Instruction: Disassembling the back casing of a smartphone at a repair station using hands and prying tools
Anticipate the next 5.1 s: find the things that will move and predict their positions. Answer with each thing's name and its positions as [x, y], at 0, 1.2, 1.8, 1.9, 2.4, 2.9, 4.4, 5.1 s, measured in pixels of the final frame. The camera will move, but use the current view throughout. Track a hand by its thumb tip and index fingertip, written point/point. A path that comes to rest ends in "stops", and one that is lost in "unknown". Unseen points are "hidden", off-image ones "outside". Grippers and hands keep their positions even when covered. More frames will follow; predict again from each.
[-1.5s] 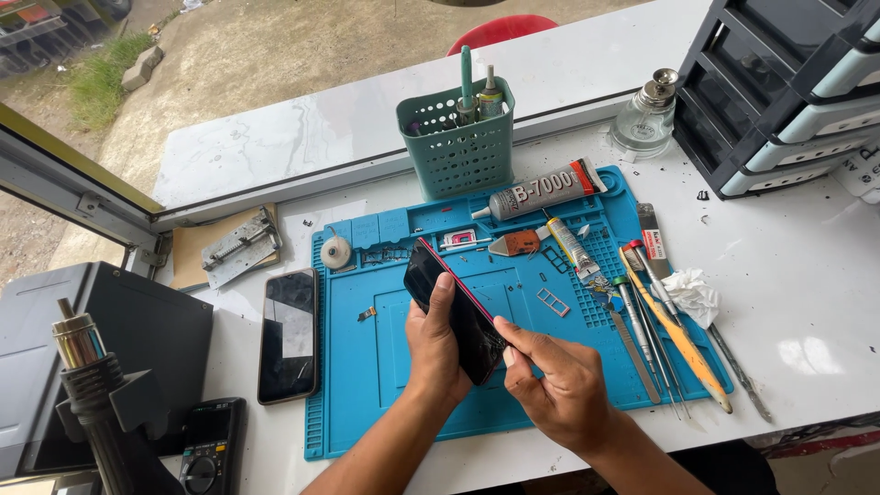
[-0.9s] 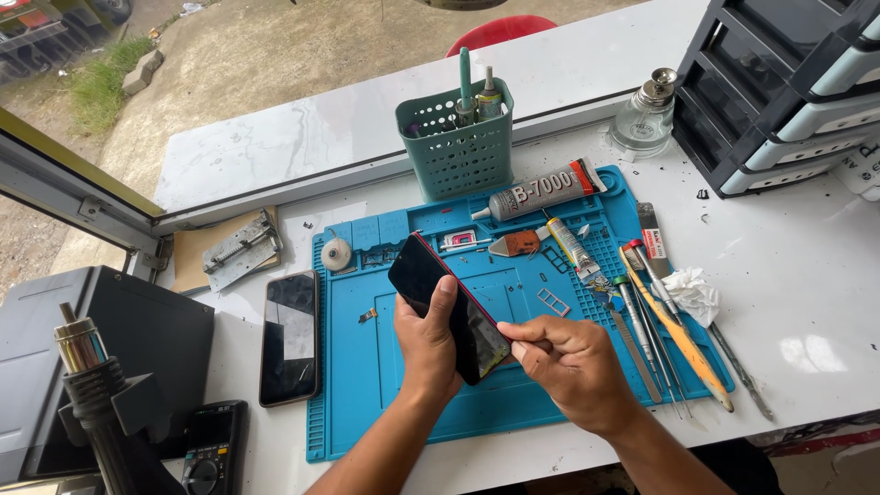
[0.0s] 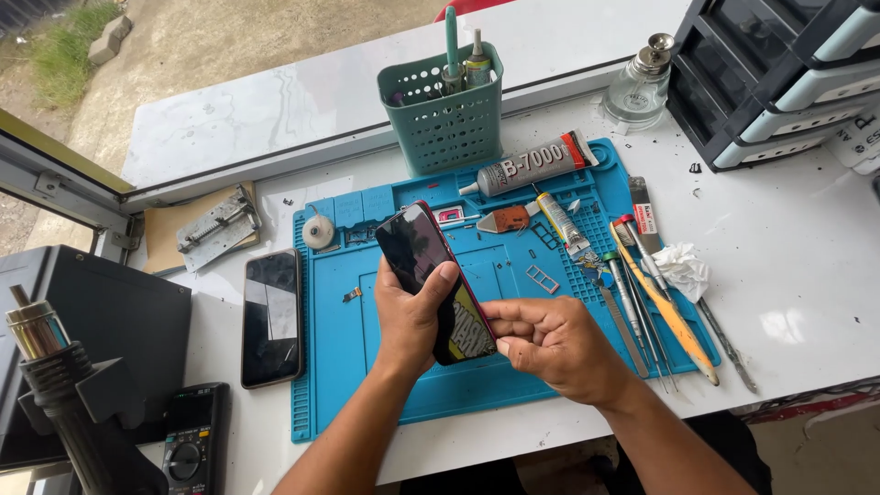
black smartphone body: [435, 281] [448, 288] [454, 293] [456, 292] [448, 288] [444, 284] [434, 285] [428, 286]
red and pink phone back cover: [458, 274] [475, 283] [483, 287] [483, 286] [462, 270] [457, 264] [448, 271] [442, 270]
left hand: [450, 266]/[427, 248] [475, 278]/[441, 258] [487, 280]/[452, 263] [477, 269]/[452, 268] [437, 256]/[445, 259] [432, 254]/[433, 251] [423, 254]/[415, 253] [420, 257]/[411, 249]
right hand: [496, 342]/[470, 307] [501, 340]/[472, 306] [504, 335]/[479, 319] [501, 320]/[480, 311] [499, 325]/[483, 283] [498, 324]/[487, 277] [497, 339]/[468, 290] [493, 332]/[458, 297]

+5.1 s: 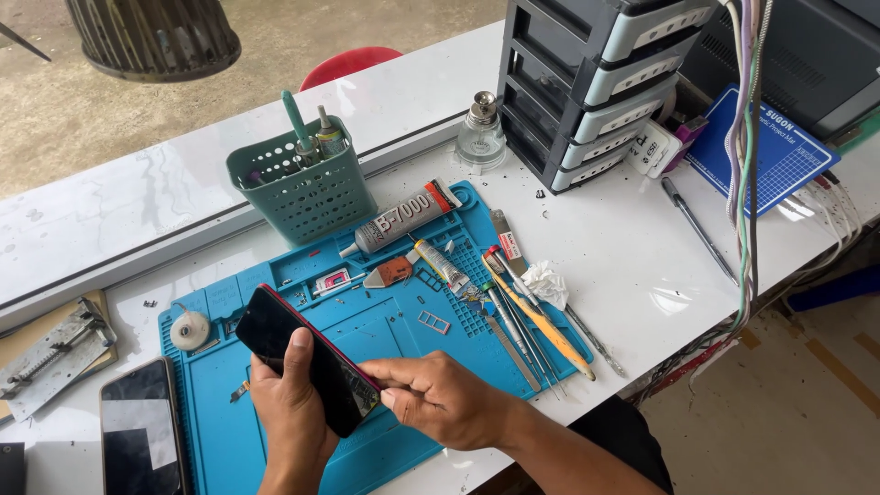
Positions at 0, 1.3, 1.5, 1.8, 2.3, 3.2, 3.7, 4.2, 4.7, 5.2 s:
black smartphone body: [311, 362] [313, 360] [315, 362] [314, 361] [318, 362] [352, 313] [355, 317] [355, 318] [358, 318] [371, 328]
red and pink phone back cover: [323, 341] [329, 341] [334, 342] [338, 346] [344, 349] [377, 304] [376, 310] [377, 310] [381, 310] [394, 319]
left hand: [299, 333]/[293, 325] [309, 335]/[299, 331] [316, 339]/[303, 333] [324, 334]/[310, 333] [328, 334]/[314, 332] [397, 382]/[323, 302] [410, 383]/[328, 307] [413, 383]/[328, 309] [400, 389]/[348, 308] [411, 401]/[360, 316]
right hand: [379, 394]/[341, 366] [384, 395]/[357, 381] [390, 403]/[364, 391] [385, 414]/[344, 379] [381, 418]/[339, 385] [408, 371]/[394, 325] [396, 378]/[377, 336] [405, 384]/[394, 332] [400, 381]/[388, 337] [398, 370]/[392, 313]

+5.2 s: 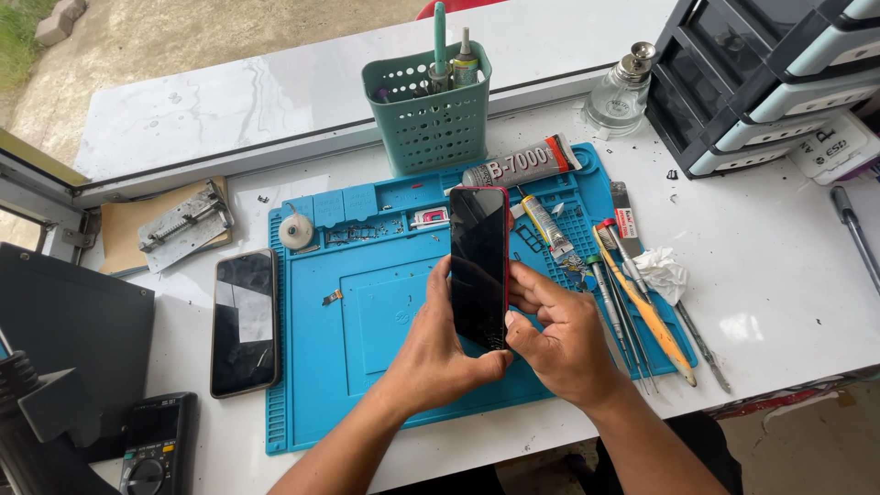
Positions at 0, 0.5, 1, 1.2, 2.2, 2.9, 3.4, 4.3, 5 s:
black smartphone body: [480, 268] [486, 276] [494, 276] [498, 280] [494, 285] [501, 292] [508, 297] [520, 306] [519, 305]
red and pink phone back cover: [506, 265] [518, 273] [525, 279] [529, 283] [525, 287] [534, 296] [541, 301] [553, 317] [553, 316]
left hand: [508, 350]/[467, 255] [511, 363]/[468, 272] [510, 365]/[475, 271] [513, 369]/[478, 275] [524, 353]/[490, 269] [524, 367]/[496, 278] [520, 373]/[500, 282] [524, 386]/[502, 296] [528, 378]/[494, 284]
right hand: [504, 316]/[502, 259] [518, 302]/[508, 274] [521, 301]/[515, 251] [529, 298]/[521, 257] [523, 305]/[527, 245] [537, 301]/[540, 257] [548, 293]/[557, 230] [578, 275]/[570, 246] [582, 271]/[565, 252]

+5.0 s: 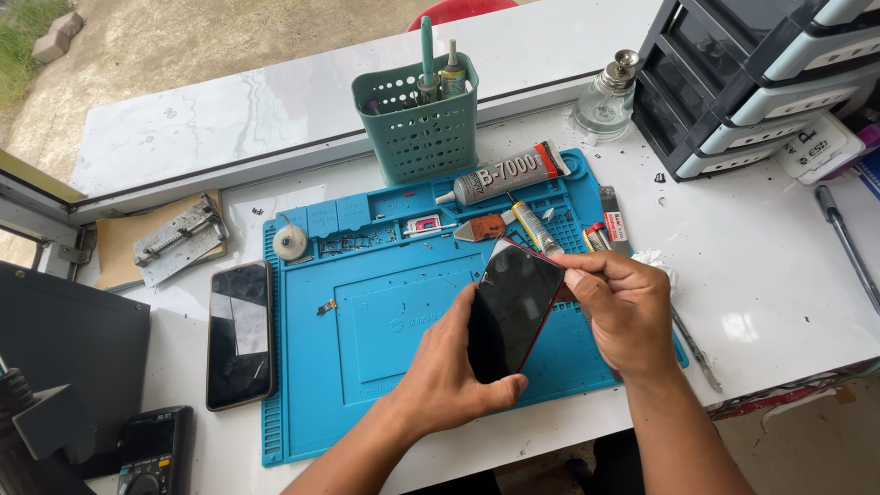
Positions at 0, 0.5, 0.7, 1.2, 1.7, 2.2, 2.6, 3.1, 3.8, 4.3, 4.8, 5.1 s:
black smartphone body: [512, 309] [502, 313] [501, 320] [500, 322] [508, 326] [518, 336] [518, 337] [520, 341] [527, 350] [525, 351] [521, 366] [514, 359]
red and pink phone back cover: [545, 319] [536, 270] [546, 294] [546, 297] [552, 303] [527, 288] [524, 290] [524, 294] [533, 304] [532, 306] [538, 331] [535, 331]
left hand: [521, 381]/[486, 289] [494, 374]/[474, 281] [490, 374]/[480, 281] [490, 379]/[482, 274] [494, 385]/[492, 281] [498, 392]/[501, 288] [501, 394]/[504, 295] [500, 397]/[505, 298] [505, 408]/[512, 308] [500, 404]/[512, 309] [488, 405]/[518, 320] [475, 381]/[517, 316]
right hand: [571, 274]/[555, 256] [572, 297]/[559, 286] [565, 319]/[538, 278] [561, 321]/[535, 284] [571, 323]/[540, 289] [569, 317]/[536, 282] [566, 308]/[540, 288] [566, 308]/[536, 272] [563, 301]/[552, 292] [566, 297]/[543, 297] [567, 326]/[552, 322] [567, 332]/[555, 319]

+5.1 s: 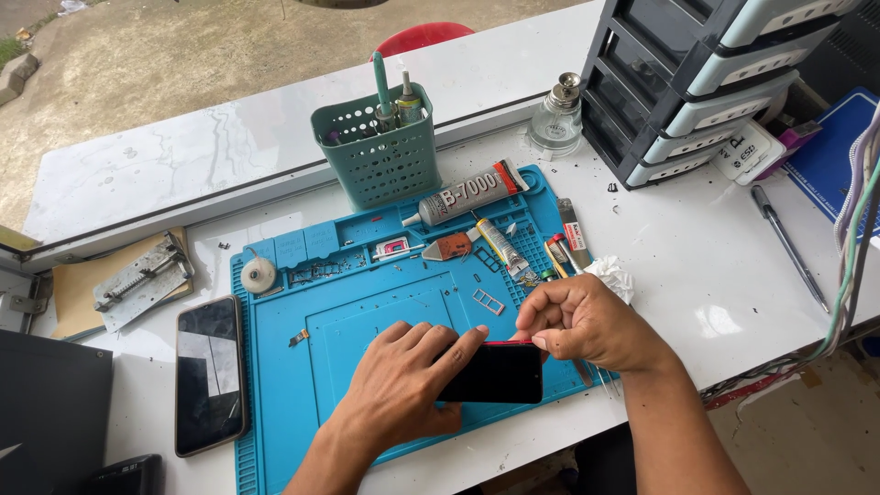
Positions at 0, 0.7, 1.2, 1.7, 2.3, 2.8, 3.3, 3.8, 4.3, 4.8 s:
black smartphone body: [484, 373] [466, 335] [394, 305] [390, 306] [384, 308] [390, 309] [408, 316] [410, 314] stops
red and pink phone back cover: [502, 344] [505, 314] [401, 302] [408, 292] [414, 286] [440, 284] [470, 287] [478, 282] stops
left hand: [448, 399]/[483, 330] [457, 380]/[445, 293] [403, 322]/[413, 273] [391, 318]/[416, 276] [371, 322]/[411, 286] [380, 323]/[410, 287] [405, 349]/[422, 316] [410, 343]/[419, 312] [413, 339]/[427, 291] [412, 336]/[416, 304]
right hand: [533, 342]/[520, 330] [528, 315]/[494, 293] [417, 392]/[413, 310] [428, 368]/[418, 298] [438, 355]/[420, 291] [456, 335]/[447, 291] [489, 315]/[479, 295] [502, 308]/[493, 291] stops

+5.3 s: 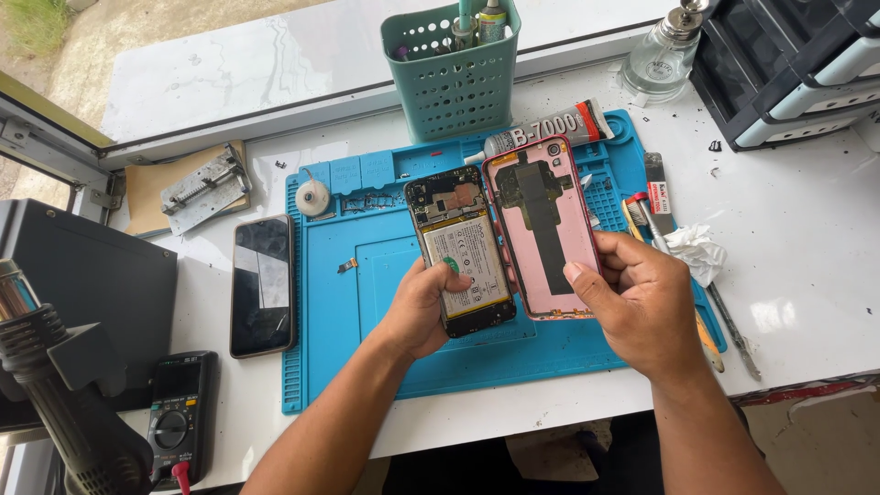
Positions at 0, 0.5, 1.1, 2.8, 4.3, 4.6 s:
red and pink phone back cover: [543, 230] [547, 225] [566, 209] [572, 210] [775, 236] [767, 231]
left hand: [464, 281]/[470, 249] [476, 283]/[491, 245] [468, 297]/[506, 230] [468, 302]/[508, 233] [464, 287]/[498, 233] [463, 287]/[501, 234]
right hand: [571, 262]/[565, 245] [576, 257]/[567, 232] [610, 237]/[602, 198] [613, 238]/[607, 196] [832, 256]/[830, 231] [821, 258]/[840, 225]

